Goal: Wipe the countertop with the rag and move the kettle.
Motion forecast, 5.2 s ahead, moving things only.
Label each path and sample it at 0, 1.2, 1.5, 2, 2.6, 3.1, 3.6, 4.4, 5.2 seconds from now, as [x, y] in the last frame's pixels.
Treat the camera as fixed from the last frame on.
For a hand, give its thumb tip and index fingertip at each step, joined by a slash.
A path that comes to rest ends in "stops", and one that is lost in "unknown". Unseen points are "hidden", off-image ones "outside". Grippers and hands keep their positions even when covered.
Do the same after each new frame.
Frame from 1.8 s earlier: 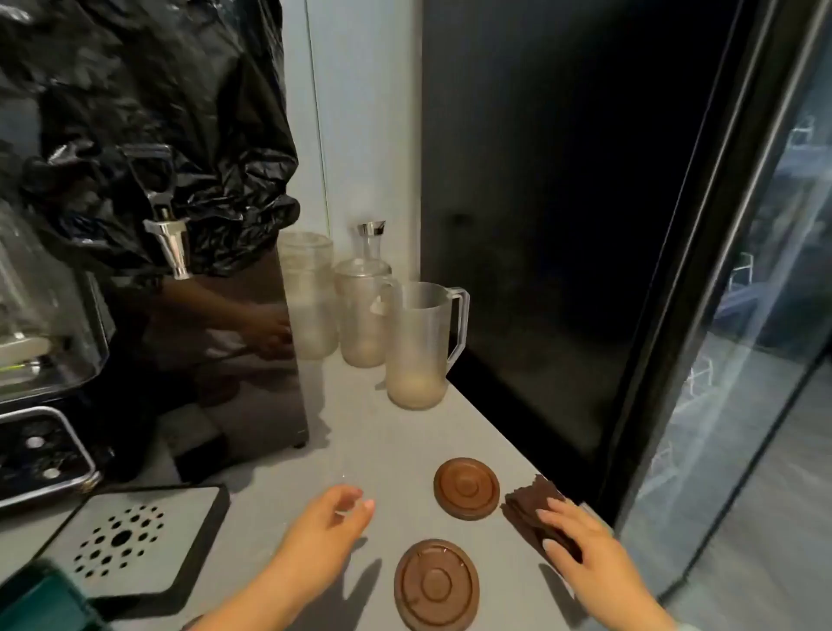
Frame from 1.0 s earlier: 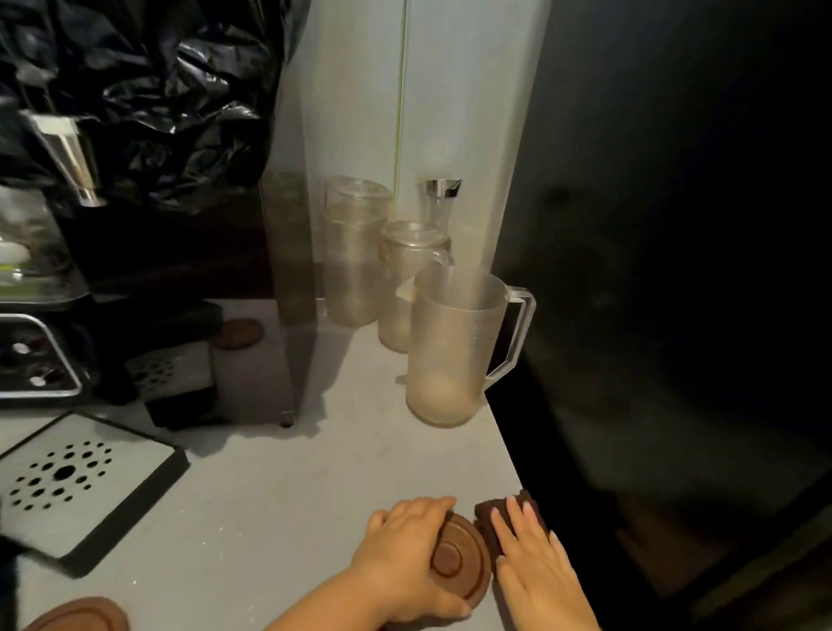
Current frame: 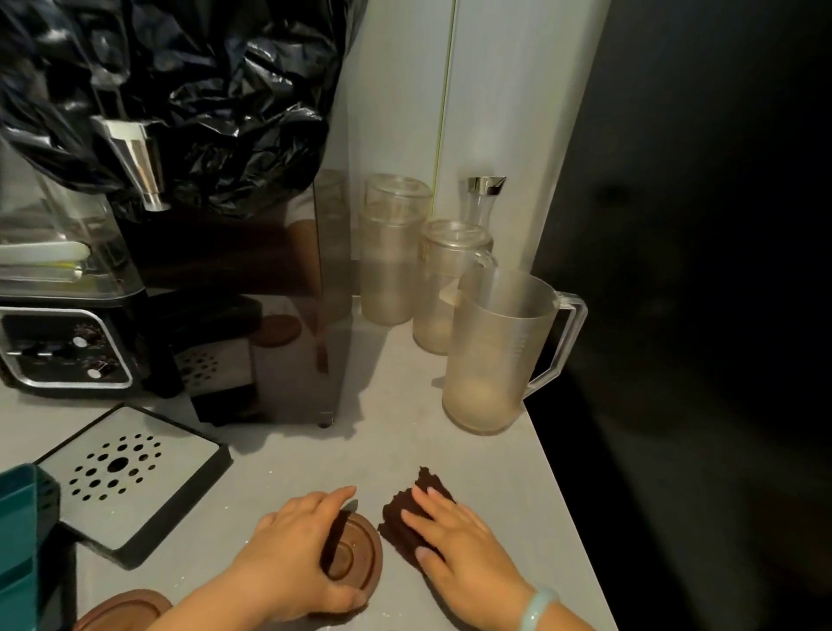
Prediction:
dark brown rag: [413, 514] [455, 541] [429, 529] [457, 491] [473, 393] [397, 458] [475, 382] [343, 425] [454, 382]
open translucent measuring pitcher: [495, 351] [471, 358] [459, 367] [416, 367] [377, 369] [324, 404] [222, 443] [197, 459] hidden
left hand: [372, 594]/[362, 476] [481, 377]/[478, 374] [437, 323]/[437, 361] [356, 302]/[364, 335] [309, 308]/[325, 335] [222, 345]/[218, 395] [43, 418]/[59, 471] outside unknown
right hand: [415, 539]/[397, 498] [505, 472]/[488, 426] [434, 579]/[429, 511] [484, 499]/[471, 469] [475, 405]/[481, 380] [415, 468]/[391, 443] [483, 388]/[482, 372] [351, 442]/[336, 416] [442, 398]/[454, 371]

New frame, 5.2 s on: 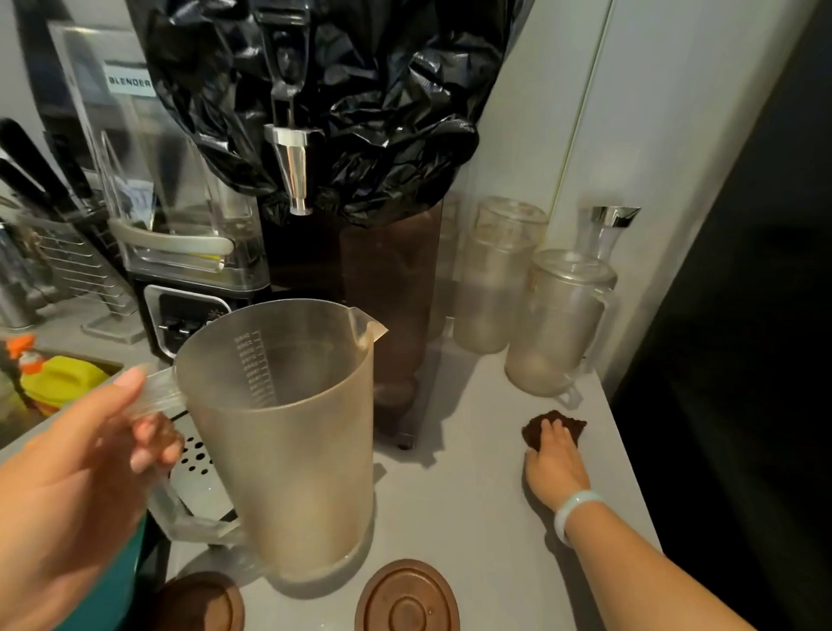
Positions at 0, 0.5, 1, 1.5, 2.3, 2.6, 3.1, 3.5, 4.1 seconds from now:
dark brown rag: [553, 431] [432, 448] [543, 523] hidden hidden hidden hidden hidden outside
open translucent measuring pitcher: hidden hidden [413, 447] [495, 427] [503, 358] [496, 340] [492, 323] [494, 320] [484, 328]
clear lidded jug: [558, 323] [558, 323] [558, 323] [558, 323] [558, 323] [558, 323] [574, 318] [574, 324] [572, 340]
right hand: [535, 445]/[551, 417] [425, 476]/[420, 435] [533, 566]/[539, 509] unknown

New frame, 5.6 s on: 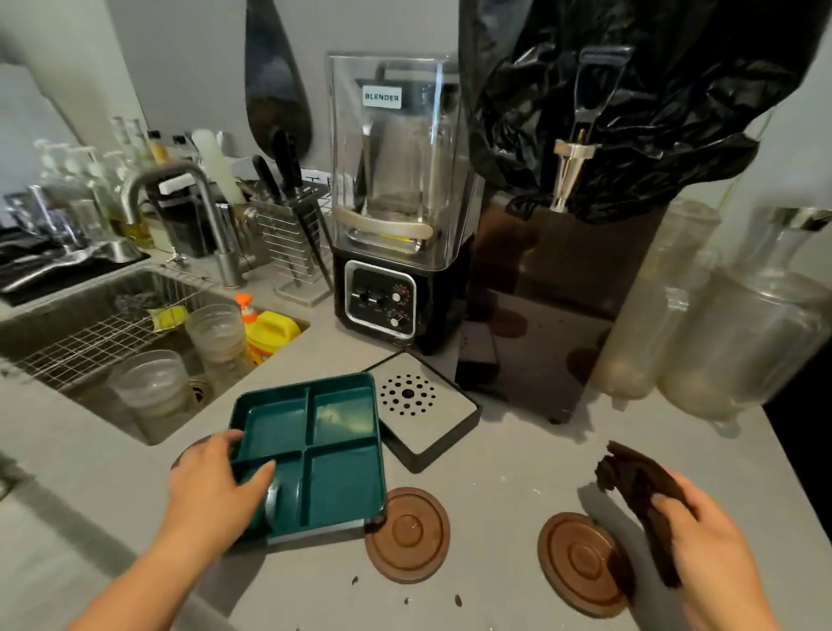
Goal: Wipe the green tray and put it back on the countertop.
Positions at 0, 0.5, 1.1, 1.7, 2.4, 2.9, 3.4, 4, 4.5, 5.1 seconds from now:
dark brown rag: [643, 494] [363, 459] [325, 460] [443, 473] [542, 438] [551, 573] [584, 476] [632, 356] [600, 423] [647, 404]
green four-compartment tray: [308, 451] [307, 456] [309, 445] [404, 383] [612, 446] [676, 476] [708, 483] [728, 526] [669, 487] [670, 516]
left hand: [269, 471]/[240, 444] [231, 461]/[217, 499] [226, 457]/[239, 472] [316, 372]/[334, 366] [514, 426]/[520, 425] [541, 424]/[561, 434] [568, 433]/[603, 464] [587, 437]/[596, 405] [561, 418]/[579, 400] [580, 433]/[584, 393]
right hand: [653, 494]/[635, 471] [380, 456]/[351, 427] [326, 470]/[308, 444] [482, 522]/[473, 500] [562, 460]/[549, 419] [593, 601]/[608, 600] [555, 585]/[552, 521] [637, 395]/[632, 365] [611, 422]/[582, 402] [680, 459]/[667, 440]

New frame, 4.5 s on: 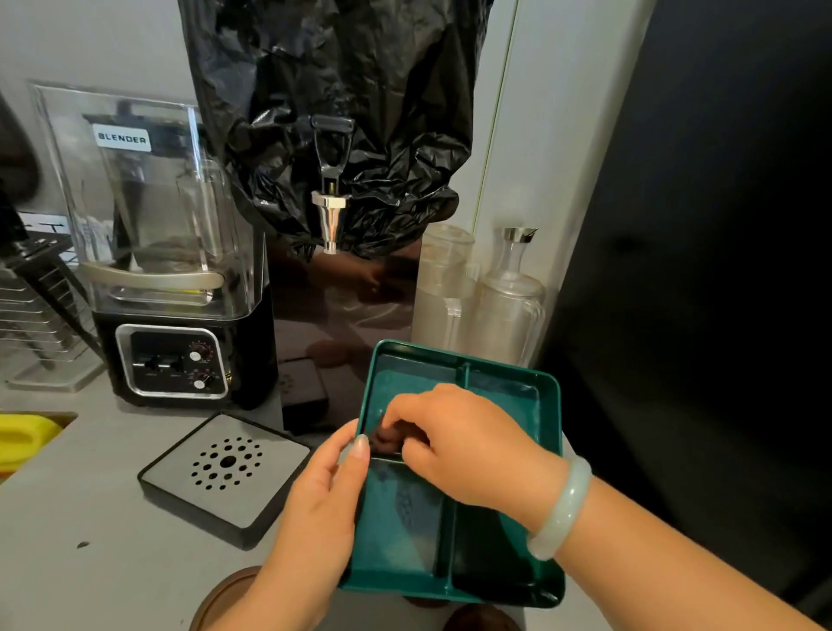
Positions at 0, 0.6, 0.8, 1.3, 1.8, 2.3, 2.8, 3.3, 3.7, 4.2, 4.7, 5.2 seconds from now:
dark brown rag: [394, 437] [431, 406] [406, 421] [526, 425] [508, 447] [503, 452] [619, 516] outside hidden hidden hidden hidden
green four-compartment tray: [455, 471] [459, 496] [465, 497] [479, 488] [483, 480] [495, 463] [486, 458] [493, 463] [538, 485] [518, 447] [497, 436] [497, 429]
left hand: [366, 442]/[379, 420] [378, 453]/[382, 413] [380, 453]/[383, 418] [385, 461]/[375, 421] [387, 452]/[385, 408] [402, 450]/[392, 410] [388, 444]/[381, 412] [390, 457]/[387, 435] [449, 470]/[455, 470] [443, 456]/[458, 451] [430, 457]/[443, 440] [435, 458]/[449, 439]
right hand: [403, 433]/[380, 422] [463, 442]/[450, 431] [407, 446]/[388, 421] [521, 414]/[520, 396] [532, 461]/[516, 446] [519, 454]/[516, 454] [614, 485]/[591, 474] [592, 626]/[576, 597] [597, 534]/[583, 508] [578, 469]/[564, 461] [551, 456]/[535, 444] [546, 457]/[527, 438]

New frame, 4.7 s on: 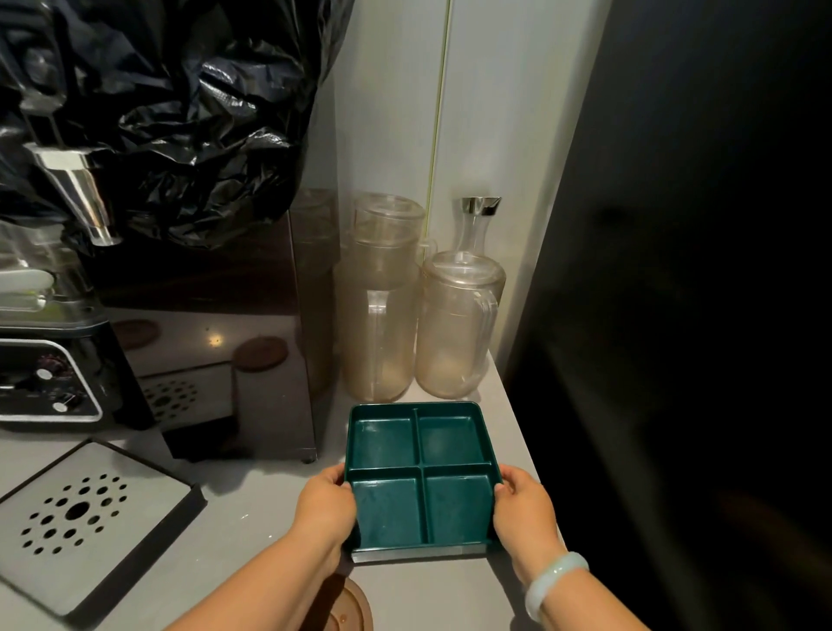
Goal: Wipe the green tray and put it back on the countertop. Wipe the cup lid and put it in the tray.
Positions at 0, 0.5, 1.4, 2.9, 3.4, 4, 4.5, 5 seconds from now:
dark brown rag: hidden hidden outside [323, 568] [325, 577] [375, 611] [421, 533] [429, 526]
green four-compartment tray: [420, 474] [419, 461] [311, 564] stops
small round brown lid: [338, 609] [338, 609] [340, 605] [318, 542] [331, 509] [301, 479] [343, 478] [331, 488]
left hand: [348, 491]/[367, 468] [352, 495]/[375, 466] outside/[305, 566] outside/[244, 538] outside/[237, 515] outside/[106, 482] outside/[175, 480] outside/[176, 512]
right hand: [500, 487]/[481, 472] [495, 487]/[471, 464] outside outside/[272, 603] outside/[236, 618] outside [310, 490]/[246, 486] [407, 532]/[335, 499]

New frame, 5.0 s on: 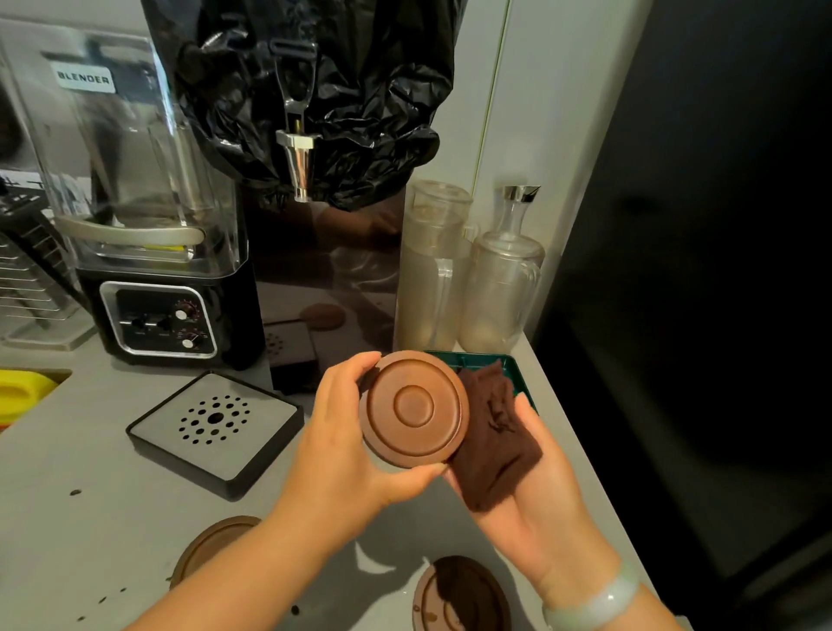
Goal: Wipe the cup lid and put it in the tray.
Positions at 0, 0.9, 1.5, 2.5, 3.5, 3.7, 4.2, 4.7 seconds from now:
dark brown rag: [491, 436] [480, 490] [505, 554] [505, 554] [505, 554] [505, 554] [505, 554] [492, 533]
green four-compartment tray: [484, 371] [484, 371] [484, 371] [484, 371] [469, 395] [469, 398] [469, 406] [469, 406]
small round brown lid: [413, 407] [465, 400] [444, 420] [447, 370] [437, 376] stops
left hand: [448, 485]/[392, 356] [440, 417]/[456, 431] [413, 426]/[431, 440] [416, 417]/[410, 399] [411, 429]/[418, 396] [414, 431]/[408, 399] [439, 533]/[430, 491] outside/[452, 538]
right hand: [510, 397]/[454, 382] [483, 438]/[473, 426] [479, 434]/[482, 418] [464, 360]/[467, 357] [462, 375]/[458, 359] [467, 369]/[471, 346] [505, 498]/[498, 477] [496, 547]/[500, 509]

